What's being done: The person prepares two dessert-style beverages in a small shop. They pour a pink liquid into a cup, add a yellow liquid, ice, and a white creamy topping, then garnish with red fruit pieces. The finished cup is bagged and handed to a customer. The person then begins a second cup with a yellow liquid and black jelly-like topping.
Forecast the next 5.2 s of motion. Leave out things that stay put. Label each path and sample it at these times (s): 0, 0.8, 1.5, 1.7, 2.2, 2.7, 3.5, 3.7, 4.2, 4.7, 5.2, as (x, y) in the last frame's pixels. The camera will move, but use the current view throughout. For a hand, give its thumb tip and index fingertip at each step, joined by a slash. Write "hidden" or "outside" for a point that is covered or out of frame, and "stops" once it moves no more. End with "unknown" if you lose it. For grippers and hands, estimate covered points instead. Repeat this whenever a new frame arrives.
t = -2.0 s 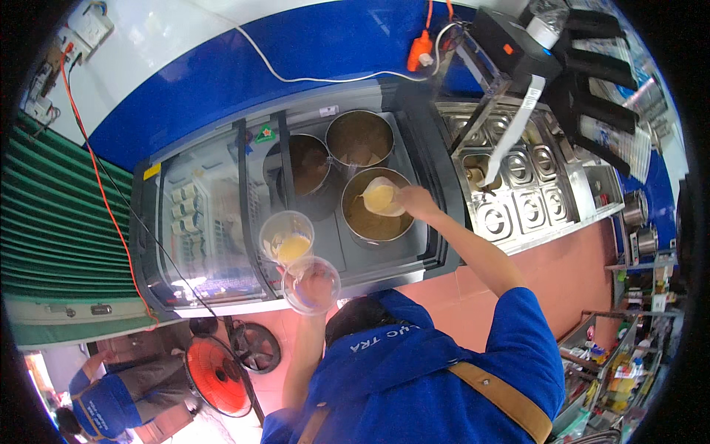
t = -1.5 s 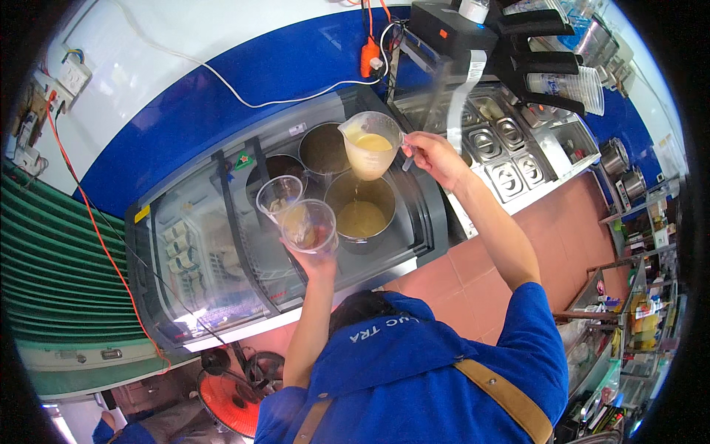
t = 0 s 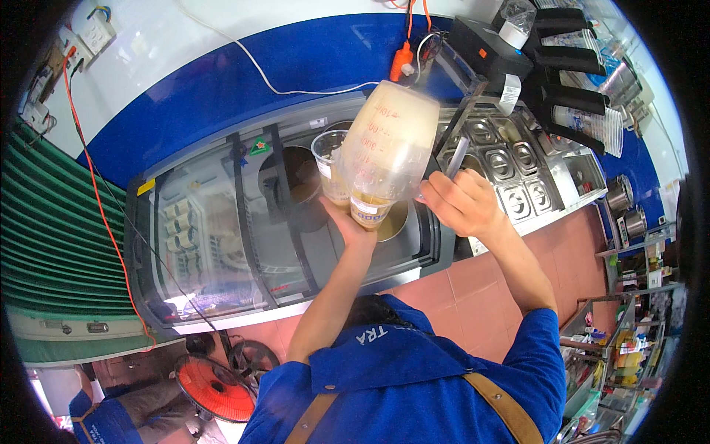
clear plastic measuring jug: (388, 142) (389, 205) (398, 212) (398, 212) hidden hidden hidden hidden hidden hidden hidden
clear printed cup of yellow drink: (332, 162) (322, 210) (505, 224) (570, 242) (614, 210) (584, 176) (576, 177) (576, 155) (578, 141) stops
clear printed cup of yellow drink: (371, 204) (356, 245) (569, 279) (610, 274) (633, 233) (606, 175) (589, 134) stops
gray container lid with orange valve: hidden hidden hidden hidden (572, 77) (572, 77) (572, 77) (572, 77) (587, 73) (587, 170) (576, 184)
left hand: (320, 197)/(341, 176) (305, 245)/(328, 224) (483, 248)/(493, 233) (565, 273)/(561, 241) (612, 234)/(612, 211) (593, 197)/(583, 179) (585, 185)/(577, 177) (587, 171)/(576, 158) (592, 164)/(578, 146) (591, 164)/(580, 148) (587, 164)/(574, 147)
right hand: (429, 195)/(428, 186) (407, 202)/(408, 204) (523, 291)/(546, 261) (590, 284)/(590, 255) (622, 237)/(620, 222) (595, 180)/(595, 174) (567, 149)/(571, 149) (584, 121)/(587, 113) (592, 85)/(593, 80) (608, 177)/(604, 179) (589, 130)/(593, 118)

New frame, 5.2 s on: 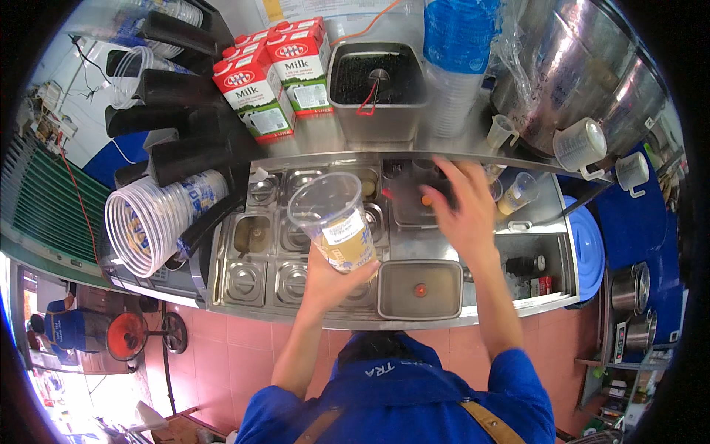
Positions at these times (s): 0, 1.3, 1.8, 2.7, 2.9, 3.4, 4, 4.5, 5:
clear printed cup of yellow drink: (334, 222) (372, 151) (373, 155) (368, 155) (366, 158) (357, 150) stops
red-handled strainer ladle: (372, 93) (390, 85) (391, 76) (435, 94) (434, 94) (415, 67) (420, 84) (425, 128) (435, 86)
left hand: (376, 266)/(352, 227) (395, 195)/(357, 135) (395, 198)/(356, 138) (391, 199)/(358, 144) (388, 203)/(355, 149) (383, 192)/(357, 155) (387, 190)/(360, 158) (383, 192)/(349, 163) (382, 188)/(349, 158)
right hand: (428, 190)/(439, 158) (410, 89)/(406, 87) (414, 64)/(407, 68) (492, 90)/(478, 92) (491, 87)/(477, 89) (500, 74)/(486, 73) (496, 81)/(483, 82) (516, 118)/(496, 119) (561, 127)/(526, 123)

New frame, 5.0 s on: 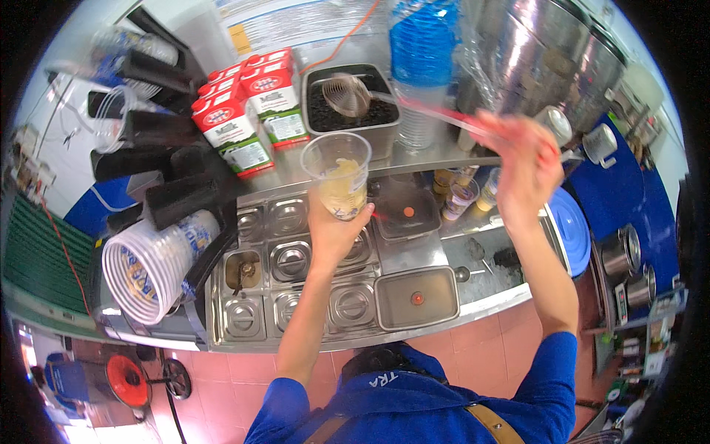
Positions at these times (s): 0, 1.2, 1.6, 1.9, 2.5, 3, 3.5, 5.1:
clear printed cup of yellow drink: (338, 175) (555, 244) (497, 193) (475, 186) stops
clear printed cup of yellow drink: (490, 190) (493, 189) (527, 211) (532, 197) (557, 205) (543, 221) (506, 179) hidden
gray container lid with orange valve: (416, 299) (416, 299) (416, 299) (416, 299) (416, 299) (416, 299) (416, 299) (322, 98)
left hand: (367, 207)/(332, 183) (488, 210)/(473, 193) (512, 254)/(492, 224) (499, 236)/(462, 213) (508, 236)/(486, 205) (501, 293)/(489, 258) (411, 327)/(398, 321) (244, 362)/(248, 358)
right hand: (527, 123)/(494, 126) (539, 254)/(556, 238) (485, 203)/(499, 185) (466, 194)/(482, 174) (521, 227)/(520, 176) (518, 228)/(532, 208) (492, 177)/(508, 166) (321, 142)/(328, 132)

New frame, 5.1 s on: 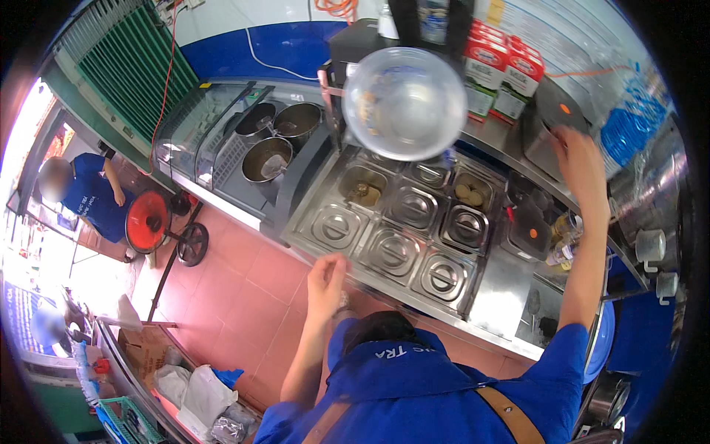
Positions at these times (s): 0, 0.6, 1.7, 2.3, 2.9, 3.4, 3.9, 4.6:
white printed order sticker: (352, 70) (363, 67) (273, 59) (461, 121) (579, 193) (606, 238) (551, 243) (537, 258)
empty clear printed plastic cup: hidden (483, 1) (483, 1) outside outside (494, 259) (483, 264) (480, 279)
left hand: (341, 261)/(345, 260) (370, 84)/(359, 69) (309, 93)/(289, 80) outside outside (491, 250)/(502, 243) (489, 236)/(491, 229) (480, 251)/(482, 244)
right hand: (555, 138)/(558, 135) (326, 190)/(334, 177) (322, 86)/(326, 80) (493, 190)/(489, 162) (557, 209)/(549, 191) (590, 239)/(587, 229) (518, 241)/(520, 233) (512, 239)/(510, 237)

